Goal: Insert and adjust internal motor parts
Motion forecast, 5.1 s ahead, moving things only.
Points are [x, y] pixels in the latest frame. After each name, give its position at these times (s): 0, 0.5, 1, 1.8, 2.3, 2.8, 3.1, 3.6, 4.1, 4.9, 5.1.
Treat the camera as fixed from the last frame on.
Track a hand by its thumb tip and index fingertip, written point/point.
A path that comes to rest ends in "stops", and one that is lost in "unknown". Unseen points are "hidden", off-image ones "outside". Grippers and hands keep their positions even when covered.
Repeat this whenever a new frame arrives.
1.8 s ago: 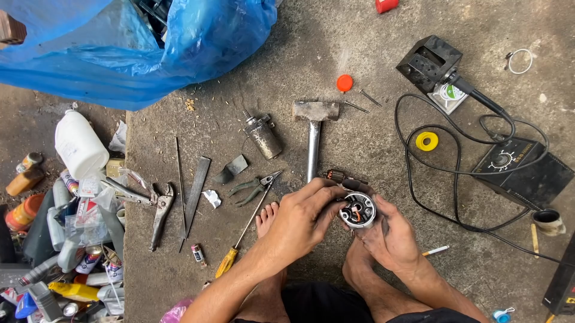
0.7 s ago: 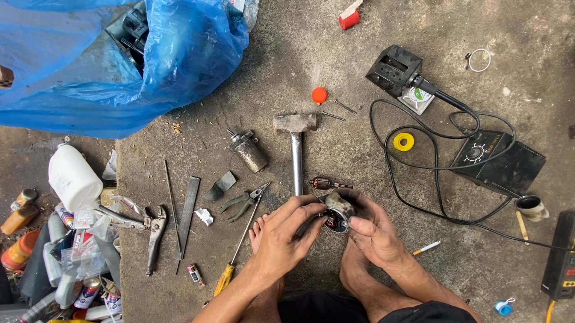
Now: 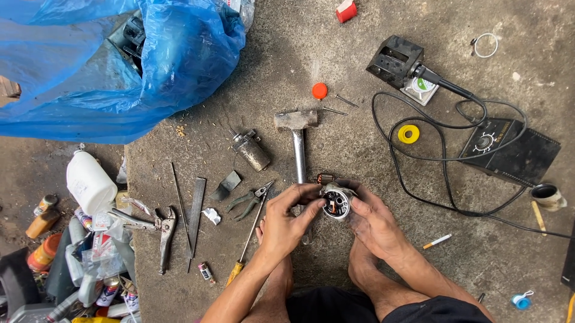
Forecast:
round metal motor end cap with brushes: [335, 203] [338, 194] [318, 213] [258, 185] [346, 159] stops
cigarette: [438, 241] [438, 241] [438, 241] [438, 241] [438, 241] [438, 241] [461, 263] [395, 233] hidden hidden hidden
left hand: [323, 203]/[322, 188] [336, 211]/[328, 194] [314, 231]/[313, 223] [251, 176]/[257, 166] [357, 161]/[346, 146] [349, 156]/[338, 142] [255, 191]/[261, 199] [232, 228]/[229, 214] [266, 216]/[269, 208] [225, 263]/[234, 265] [194, 282]/[187, 274]
right hand: [354, 200]/[339, 182] [348, 208]/[348, 177] [328, 216]/[323, 191] [388, 194]/[389, 194] [422, 265]/[430, 271] [433, 249]/[432, 253] [360, 220]/[369, 220] [410, 258]/[394, 245] [363, 197]/[383, 201] [370, 199]/[372, 199] [362, 191]/[365, 188]

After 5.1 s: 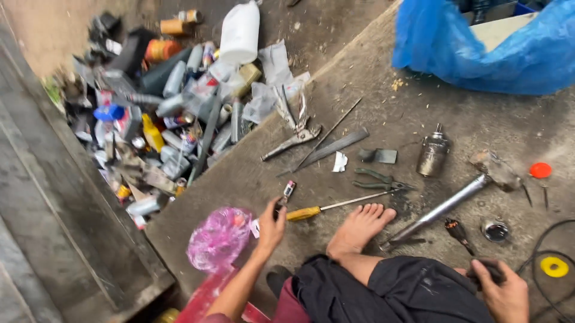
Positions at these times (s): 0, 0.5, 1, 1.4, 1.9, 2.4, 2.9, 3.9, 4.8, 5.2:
round metal motor end cap with brushes: [495, 231] [495, 231] [495, 231] [485, 226] [535, 266] [566, 289] [536, 286] [482, 265] [535, 250] [535, 248]
hammer with metal handle: [466, 192] [466, 192] [466, 192] [466, 192] [466, 192] [466, 192] [466, 192] [466, 192] [465, 194] [458, 183]
left hand: [284, 209]/[281, 198] [397, 210]/[401, 196] [485, 242]/[520, 213] [466, 231]/[499, 217] [513, 275]/[553, 250] [545, 293]/outside [515, 291]/[563, 277] [461, 268]/[496, 260] [468, 178]/[487, 163] [454, 168]/[472, 152]
right hand: [475, 264]/[477, 264] [504, 302]/[495, 296] [535, 208]/[540, 199] [541, 219]/[545, 212] [568, 310]/outside outside [551, 300]/[552, 293] [499, 297]/[510, 284] [516, 248]/[554, 250] [516, 246]/[552, 249]

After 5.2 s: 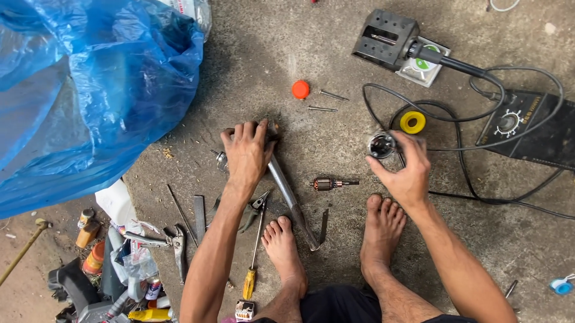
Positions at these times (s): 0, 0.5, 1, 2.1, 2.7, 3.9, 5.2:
round metal motor end cap with brushes: [382, 145] [356, 150] [357, 187] [353, 205] [362, 222] [347, 224] [355, 228]
left hand: [273, 145]/[265, 124] [282, 115]/[277, 112] [316, 211]/[316, 202] [336, 228]/[332, 216] [351, 230]/[347, 225] [348, 248]/[346, 240] [340, 246]/[333, 234]
right hand: [369, 159]/[390, 135] [347, 165]/[363, 138] [349, 198]/[364, 171] [344, 219]/[366, 189] [347, 218]/[380, 213] [345, 233]/[373, 230] [336, 221]/[380, 213]

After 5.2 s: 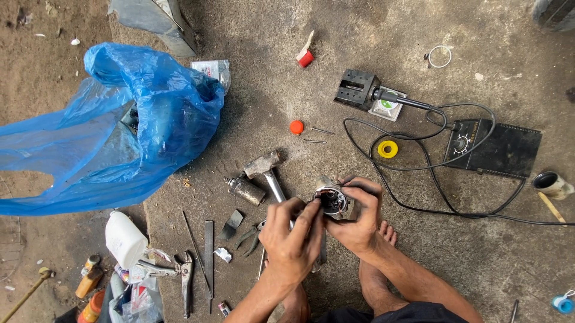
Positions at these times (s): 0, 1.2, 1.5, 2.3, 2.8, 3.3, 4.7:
round metal motor end cap with brushes: [332, 201] [318, 211] [317, 211] [317, 212] [321, 212] [327, 215] [331, 217]
left hand: [321, 212]/[315, 202] [310, 215]/[307, 217] [307, 216]/[306, 216] [295, 230]/[295, 225] [310, 218]/[313, 212] [322, 212]/[316, 218] [312, 239]/[309, 199]
right hand: [321, 204]/[349, 188] [310, 230]/[318, 194] [310, 229]/[317, 195] [311, 227]/[324, 194] [318, 227]/[325, 193] [323, 235]/[324, 195] [330, 237]/[342, 193]

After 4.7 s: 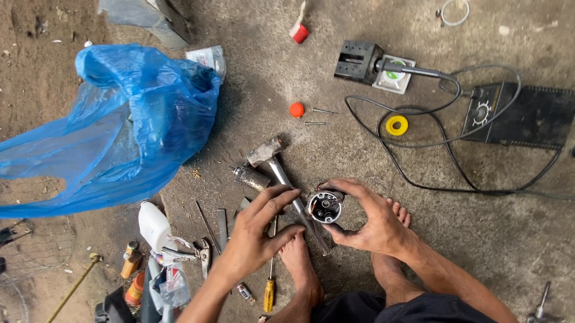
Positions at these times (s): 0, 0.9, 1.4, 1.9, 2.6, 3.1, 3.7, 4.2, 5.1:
round metal motor end cap with brushes: [325, 207] outside outside outside outside outside outside stops
left hand: [303, 231]/[298, 191] outside outside outside outside outside outside outside outside
right hand: [326, 227]/[335, 182] outside outside outside outside outside outside outside outside

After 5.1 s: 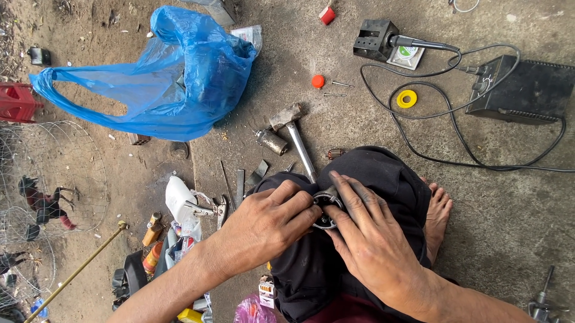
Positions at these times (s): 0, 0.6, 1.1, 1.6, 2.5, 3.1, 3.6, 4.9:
left hand: [315, 218]/[315, 210] [310, 222]/[314, 216] [312, 225]/[317, 220] [309, 229]/[316, 219] [303, 226]/[315, 218] [306, 223]/[309, 216] [303, 226]/[316, 215] [296, 219]/[301, 193]
right hand: [326, 227]/[327, 206] [324, 227]/[323, 210] [328, 225]/[323, 208] [327, 223]/[324, 210] [323, 225]/[323, 208] [324, 225]/[325, 209] [324, 226]/[324, 209] [314, 228]/[330, 185]

